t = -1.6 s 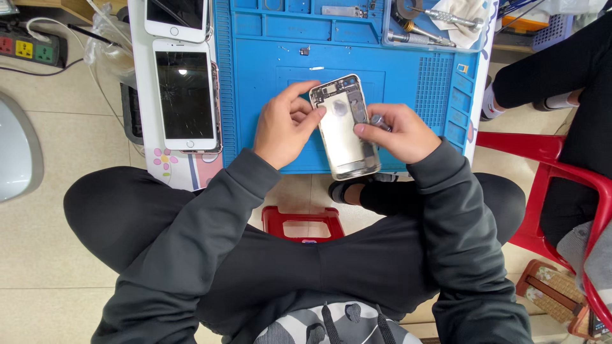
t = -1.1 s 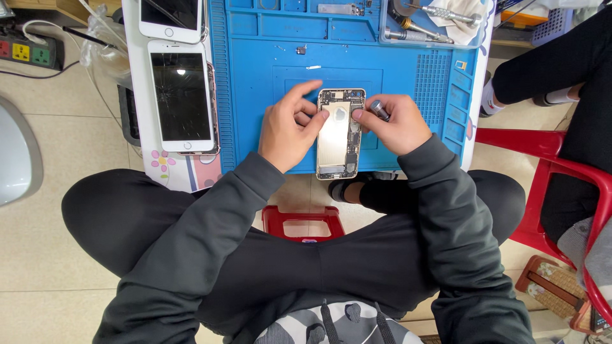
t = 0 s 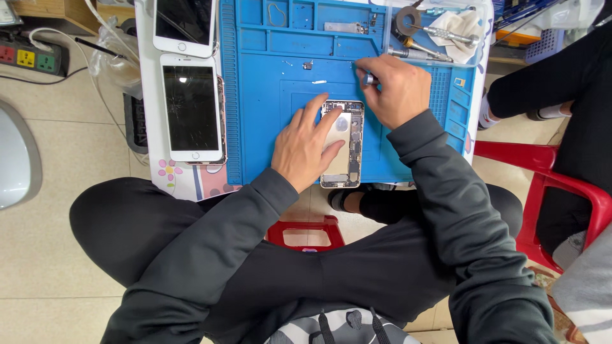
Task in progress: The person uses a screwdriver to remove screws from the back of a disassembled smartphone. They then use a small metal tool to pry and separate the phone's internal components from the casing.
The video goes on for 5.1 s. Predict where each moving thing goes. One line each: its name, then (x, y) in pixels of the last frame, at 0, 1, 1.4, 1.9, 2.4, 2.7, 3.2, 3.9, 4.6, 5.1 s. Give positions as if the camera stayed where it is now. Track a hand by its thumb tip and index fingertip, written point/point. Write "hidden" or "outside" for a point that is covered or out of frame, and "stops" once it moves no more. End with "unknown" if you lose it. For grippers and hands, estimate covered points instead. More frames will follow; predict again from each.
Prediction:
silver precision screwdriver: (369, 79) (366, 83) (370, 79) (365, 81) (366, 81) (368, 75) (356, 74) (365, 133) (377, 139) (379, 145)
left hand: (341, 140)/(338, 110) (340, 146)/(339, 119) (341, 146)/(338, 120) (340, 146)/(337, 120) (339, 146)/(338, 120) (340, 146)/(338, 120) (340, 146)/(337, 120) (342, 128)/(346, 126) (338, 119)/(337, 115) (346, 127)/(347, 122)
right hand: (368, 72)/(356, 67) (369, 81)/(354, 66) (361, 71)/(359, 68) (366, 77)/(352, 67) (361, 74)/(353, 66) (360, 71)/(358, 65) (366, 71)/(361, 66) (353, 126)/(346, 130) (341, 127)/(342, 121) (353, 126)/(352, 126)

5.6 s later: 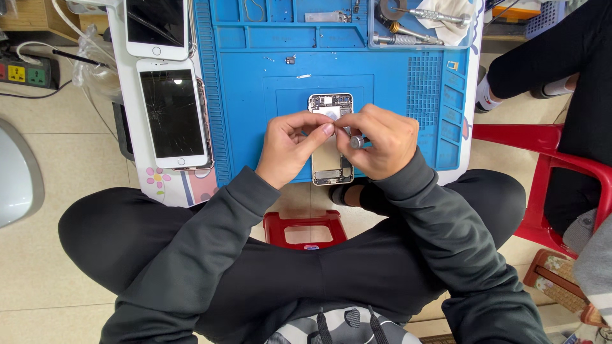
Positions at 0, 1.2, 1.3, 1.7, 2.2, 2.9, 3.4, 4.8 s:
opened gold smartphone casing: (331, 142) (331, 130) (330, 131) (329, 132) (326, 124) (301, 89) (302, 76) (302, 65)
silver precision screwdriver: (359, 141) (366, 93) (360, 90) (353, 90) (376, 86) (351, 112) (368, 89) (330, 109)
left hand: (333, 127)/(334, 120) (331, 171)/(343, 164) (332, 165)/(345, 165) (339, 165)/(342, 169) (334, 155)/(335, 163) (264, 102)/(296, 92) (287, 96)/(283, 69) (293, 102)/(277, 108)
right hand: (336, 124)/(336, 125) (350, 93)/(349, 91) (347, 92)/(344, 93) (344, 93)/(338, 94) (358, 84)/(353, 82) (336, 107)/(332, 111) (355, 87)/(343, 102) (313, 111)/(313, 104)

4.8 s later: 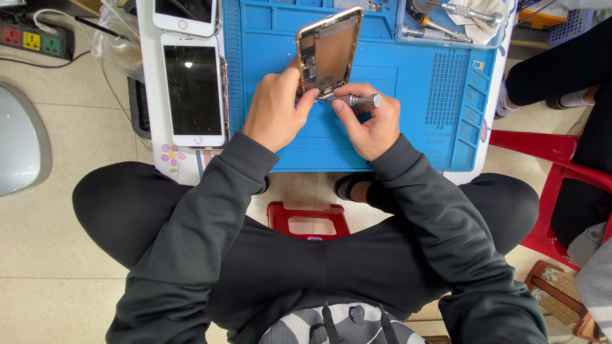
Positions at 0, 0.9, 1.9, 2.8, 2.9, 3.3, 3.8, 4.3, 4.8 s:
left hand: (315, 90)/(299, 94) (315, 88)/(298, 91) (315, 87)/(298, 87) (314, 87)/(297, 88) (315, 88)/(304, 80) (314, 88)/(297, 88) (314, 88)/(298, 87) (315, 87)/(294, 89) (314, 88)/(300, 84)

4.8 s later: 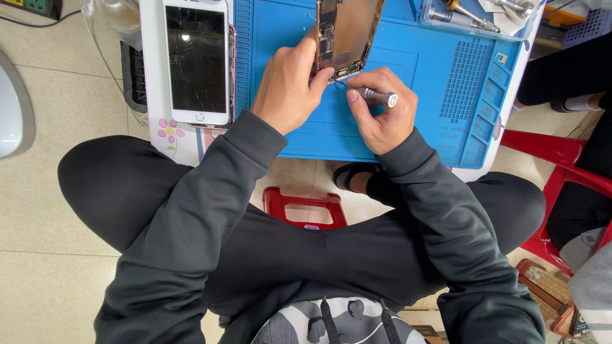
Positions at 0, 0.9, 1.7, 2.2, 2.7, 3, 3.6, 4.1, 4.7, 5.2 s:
left hand: (330, 69)/(315, 63) (331, 69)/(316, 65) (330, 71)/(315, 65) (330, 72)/(311, 69) (330, 71)/(312, 67) (330, 72)/(309, 70) (330, 71)/(312, 70) (331, 71)/(311, 70) (330, 71)/(314, 68) (329, 72)/(323, 53)

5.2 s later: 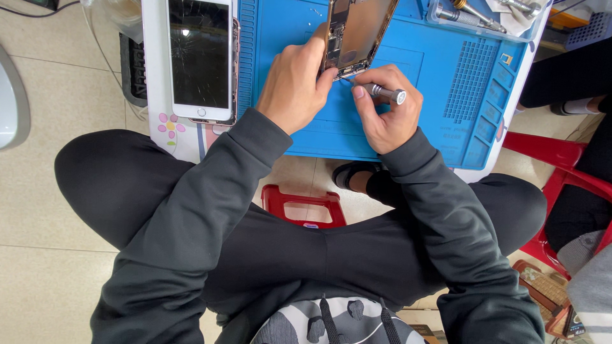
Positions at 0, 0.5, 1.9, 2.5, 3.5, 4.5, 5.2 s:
silver precision screwdriver: (381, 92) (379, 92) (444, 31) (441, 31) (445, 32) stops
left hand: (334, 69)/(328, 49) (335, 69)/(334, 29) (331, 67)/(333, 34) (331, 68)/(331, 35) (331, 68)/(329, 41) (331, 70)/(332, 32) (330, 70)/(332, 27)
right hand: (360, 83)/(357, 82) (359, 83)/(356, 82) (433, 24)/(434, 18) (430, 25)/(433, 18) (434, 27)/(435, 21) stops

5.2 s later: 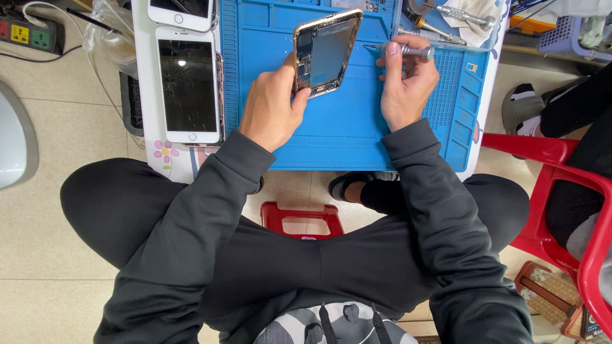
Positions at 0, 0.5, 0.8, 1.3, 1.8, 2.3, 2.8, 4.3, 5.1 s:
silver precision screwdriver: (404, 51) (402, 53) (401, 55) (399, 59) (399, 59) stops
left hand: (307, 90)/(304, 53) (308, 89)/(304, 59) (309, 90)/(302, 74) (309, 89)/(301, 78) (309, 90)/(306, 50) (309, 90)/(305, 52) (309, 89)/(306, 60) (309, 90)/(307, 51) (309, 90)/(308, 56)
right hand: (393, 48)/(393, 44) (391, 48)/(390, 48) (391, 49)/(388, 50) (389, 52)/(385, 55) (387, 53)/(385, 58) (388, 53)/(385, 57) (385, 55)/(382, 59) stops

